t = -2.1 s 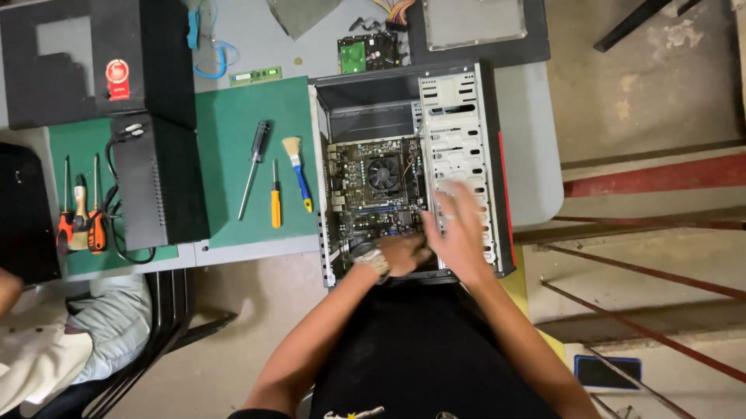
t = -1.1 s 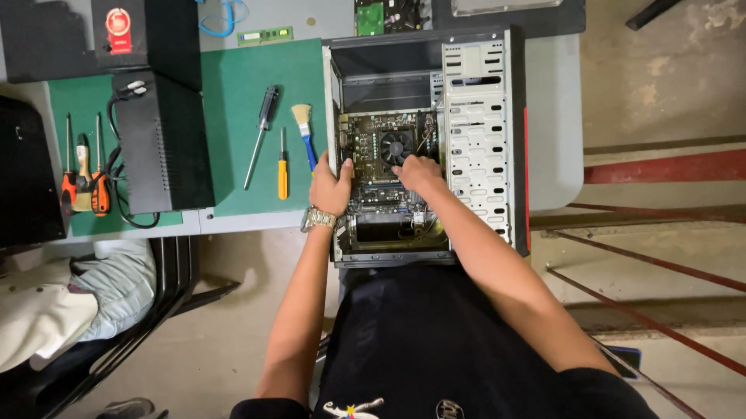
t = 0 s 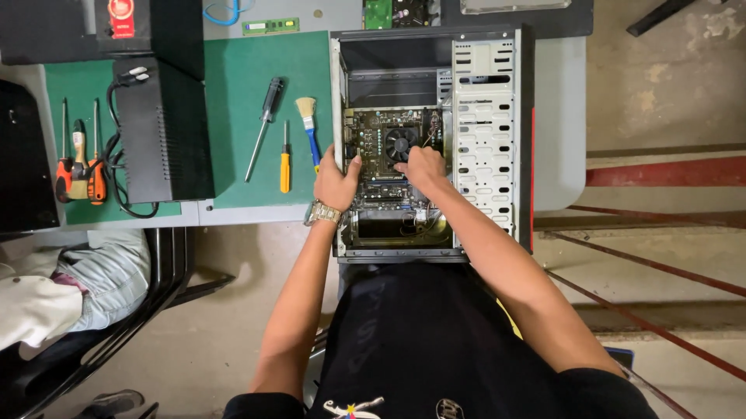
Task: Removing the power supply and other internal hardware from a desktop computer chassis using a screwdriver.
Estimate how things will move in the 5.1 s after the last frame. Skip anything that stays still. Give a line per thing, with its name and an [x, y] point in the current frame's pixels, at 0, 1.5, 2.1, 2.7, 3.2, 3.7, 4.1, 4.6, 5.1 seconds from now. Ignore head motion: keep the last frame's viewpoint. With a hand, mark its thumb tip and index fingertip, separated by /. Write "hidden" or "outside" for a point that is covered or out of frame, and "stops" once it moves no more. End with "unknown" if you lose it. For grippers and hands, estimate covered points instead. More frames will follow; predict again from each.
left hand: [359, 157]/[335, 145] [363, 160]/[337, 146] [391, 165]/[370, 141] [428, 153]/[397, 127] [420, 118]/[399, 130] [410, 117]/[398, 114] [415, 119]/[396, 107] [414, 121]/[398, 111] [412, 119]/[399, 115]
right hand: [395, 170]/[414, 169] [391, 173]/[392, 169] [445, 187]/[444, 180] [463, 191]/[478, 170] [417, 214]/[416, 212] [405, 185]/[409, 186] [403, 177]/[411, 184] stops

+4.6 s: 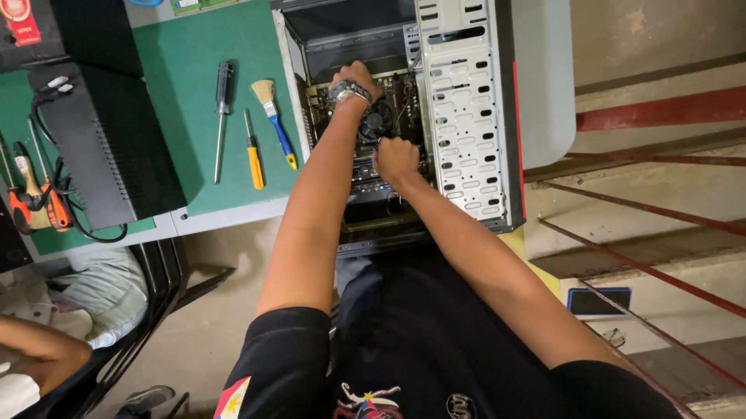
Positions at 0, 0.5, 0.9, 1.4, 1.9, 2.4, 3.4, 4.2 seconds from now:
left hand: [380, 89]/[361, 79] [377, 86]/[363, 83] [378, 88]/[359, 78] [386, 86]/[360, 80] [379, 95]/[364, 71] [381, 92]/[361, 86] [393, 96]/[360, 89] [400, 116]/[349, 82]
right hand: [375, 152]/[385, 160] [373, 152]/[388, 162] [376, 154]/[387, 148] [374, 152]/[387, 145] [375, 154]/[386, 146] [379, 152]/[387, 148] [376, 157]/[386, 159] [467, 209]/[466, 196]

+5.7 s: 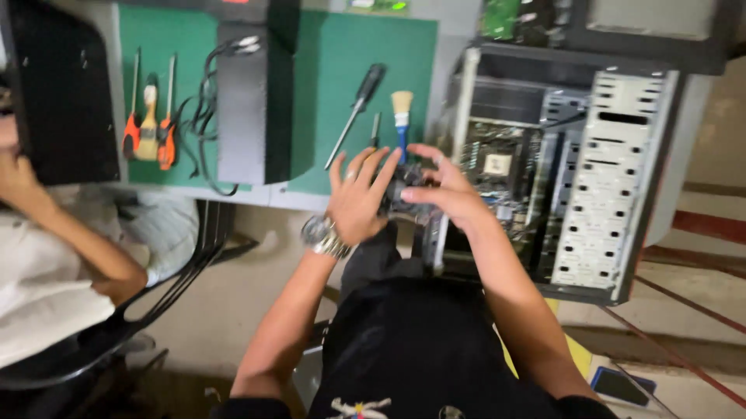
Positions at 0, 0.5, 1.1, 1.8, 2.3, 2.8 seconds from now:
black CPU cooler fan: [408, 192] [348, 70] [353, 35] [360, 29] stops
left hand: [383, 218]/[397, 152] [349, 90]/[337, 41] [347, 59]/[352, 15] [399, 89]/[398, 40] [456, 175]/[430, 136] [442, 173]/[430, 159]
right hand: [399, 203]/[410, 148] [462, 161]/[479, 143] [429, 236]/[458, 226] [494, 230]/[496, 222] [626, 194]/[674, 185] [620, 199]/[663, 193]

